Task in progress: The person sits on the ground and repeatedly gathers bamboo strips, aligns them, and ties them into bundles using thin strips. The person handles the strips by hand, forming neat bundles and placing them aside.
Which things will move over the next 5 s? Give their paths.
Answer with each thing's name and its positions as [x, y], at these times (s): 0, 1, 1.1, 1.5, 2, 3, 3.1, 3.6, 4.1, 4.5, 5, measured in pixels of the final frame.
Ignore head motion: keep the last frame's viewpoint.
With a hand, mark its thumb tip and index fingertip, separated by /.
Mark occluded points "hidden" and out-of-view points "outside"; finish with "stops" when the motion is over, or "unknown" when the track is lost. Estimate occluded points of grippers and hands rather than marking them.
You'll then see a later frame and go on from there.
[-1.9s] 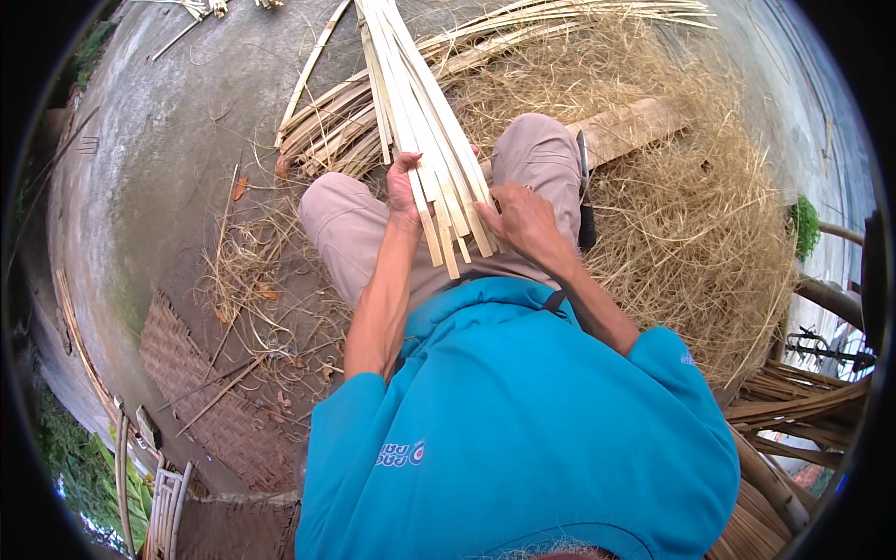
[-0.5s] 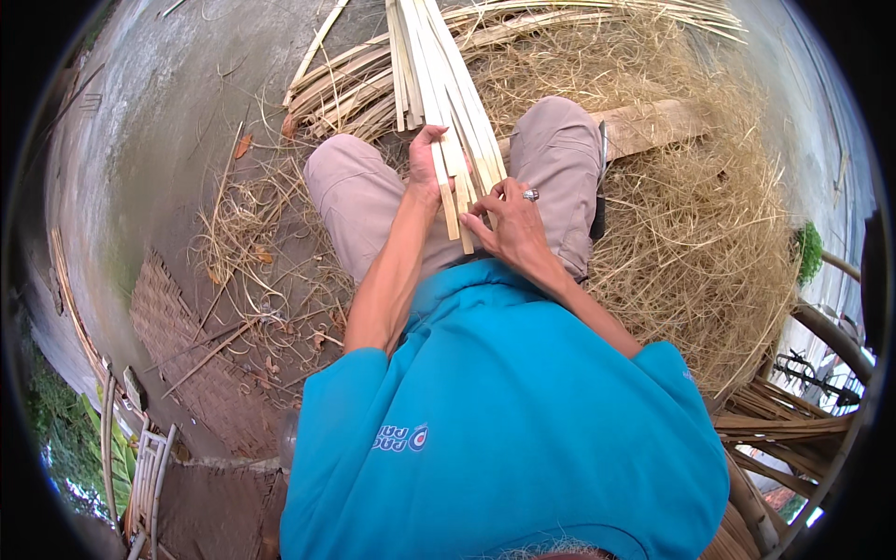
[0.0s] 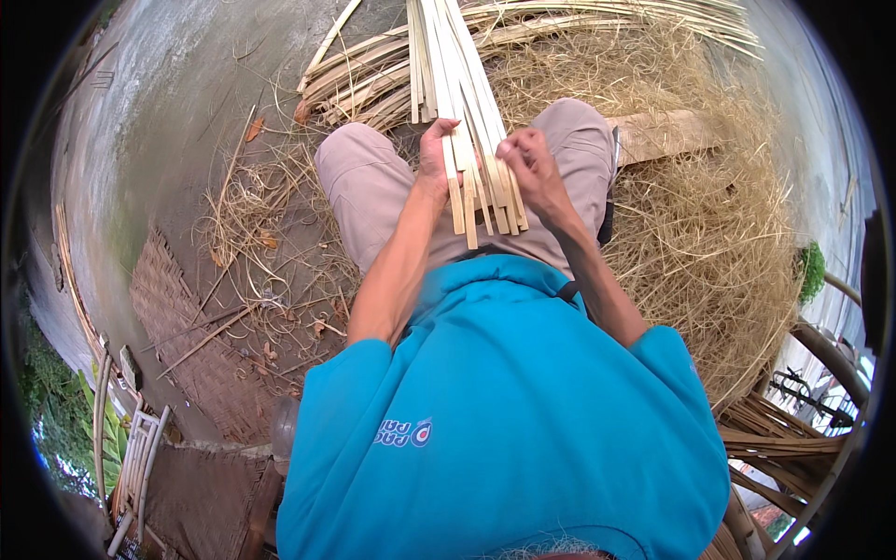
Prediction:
long bundle of pale bamboo strips: [459, 84] [466, 67] [464, 64] [465, 63] [465, 61] [343, 63] [344, 71] [357, 45] [366, 117] [366, 130] [375, 198]
left hand: [453, 119]/[481, 117] [462, 118]/[485, 119] [466, 124]/[487, 127] [458, 116]/[469, 98] [450, 114]/[483, 115] [340, 209]/[359, 192] [343, 243]/[361, 230] [386, 316]/[393, 293] [360, 337]/[392, 318] [399, 198]/[417, 203] [427, 258]/[439, 257]
right hand: [501, 150]/[498, 153] [487, 198]/[498, 194] [493, 174]/[503, 171] [466, 169]/[479, 171] [475, 199]/[486, 203] [447, 82]/[431, 101] [418, 81]/[393, 106] [336, 118]/[341, 123] [343, 150]/[349, 158] [366, 140]/[366, 149] [390, 115]/[387, 127]

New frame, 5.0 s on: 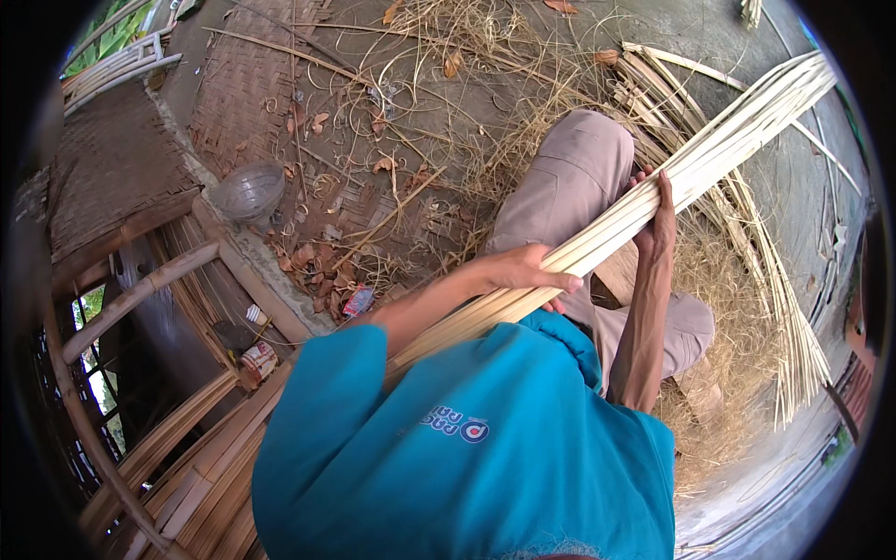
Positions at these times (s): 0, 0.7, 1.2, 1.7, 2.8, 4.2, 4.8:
long bundle of pale bamboo strips: [623, 221] [610, 227] [628, 199] [628, 199] [619, 200] [612, 214] [595, 232]
thin bamboo tying strip: [393, 182] [401, 184] [341, 8] outside [638, 239] [591, 208] [585, 241]
left hand: [577, 285]/[568, 284] [404, 203]/[399, 204] [341, 6]/[354, 10] outside [558, 234]/[537, 201] [591, 263]/[577, 234] [604, 258]/[583, 223]
right hand: [663, 173]/[645, 168] [678, 222]/[650, 213] [695, 231]/[686, 223] [680, 190]/[711, 179] [637, 222]/[627, 214] [618, 292]/[622, 291] [588, 214]/[590, 220]

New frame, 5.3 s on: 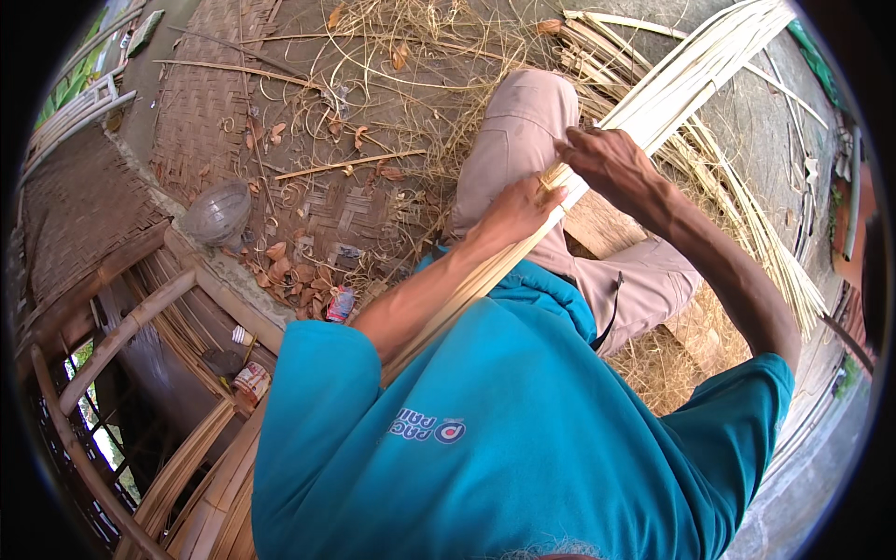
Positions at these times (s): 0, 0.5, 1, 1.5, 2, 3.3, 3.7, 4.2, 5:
long bundle of pale bamboo strips: [574, 182] [567, 179] [566, 181] [562, 188] [562, 182] [560, 169] stops
left hand: [561, 193]/[547, 189] [560, 189]/[546, 189] [560, 191]/[546, 189] [562, 211]/[552, 211] [542, 176]/[541, 210] [536, 161]/[542, 149] [547, 171]/[547, 159] [559, 178]/[542, 163] [556, 175]/[547, 171]
right hand: [580, 166]/[569, 155] [565, 149]/[572, 155] [552, 136]/[564, 144] [508, 168]/[529, 173] [562, 194]/[573, 200] [555, 175]/[554, 176] [551, 184]/[551, 188] [556, 186]/[551, 186] [556, 196]/[559, 187]

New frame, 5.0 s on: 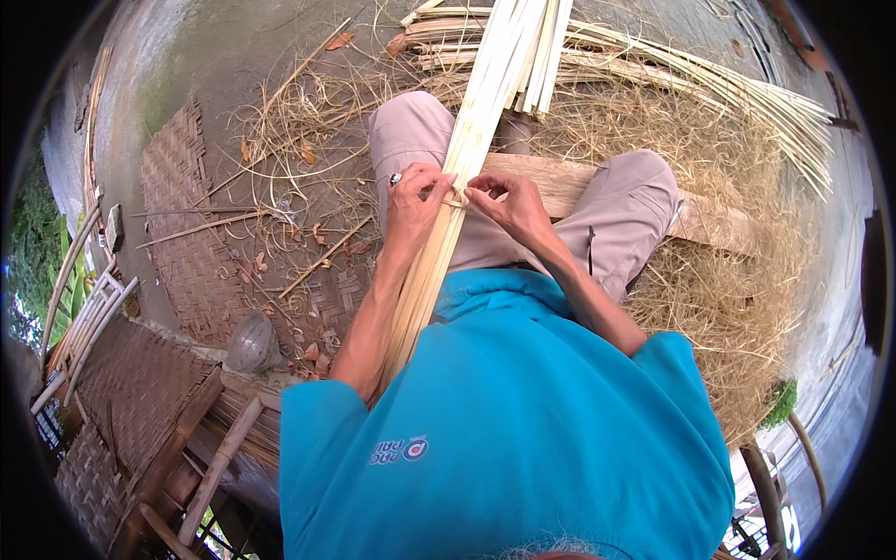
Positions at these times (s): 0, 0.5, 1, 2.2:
left hand: [453, 182]/[448, 182] [463, 213]/[440, 198] [455, 213]/[448, 213] [444, 223]/[437, 224]
right hand: [468, 198]/[470, 187] [467, 192]/[456, 184] [461, 194]/[456, 192] [450, 187]/[445, 178]

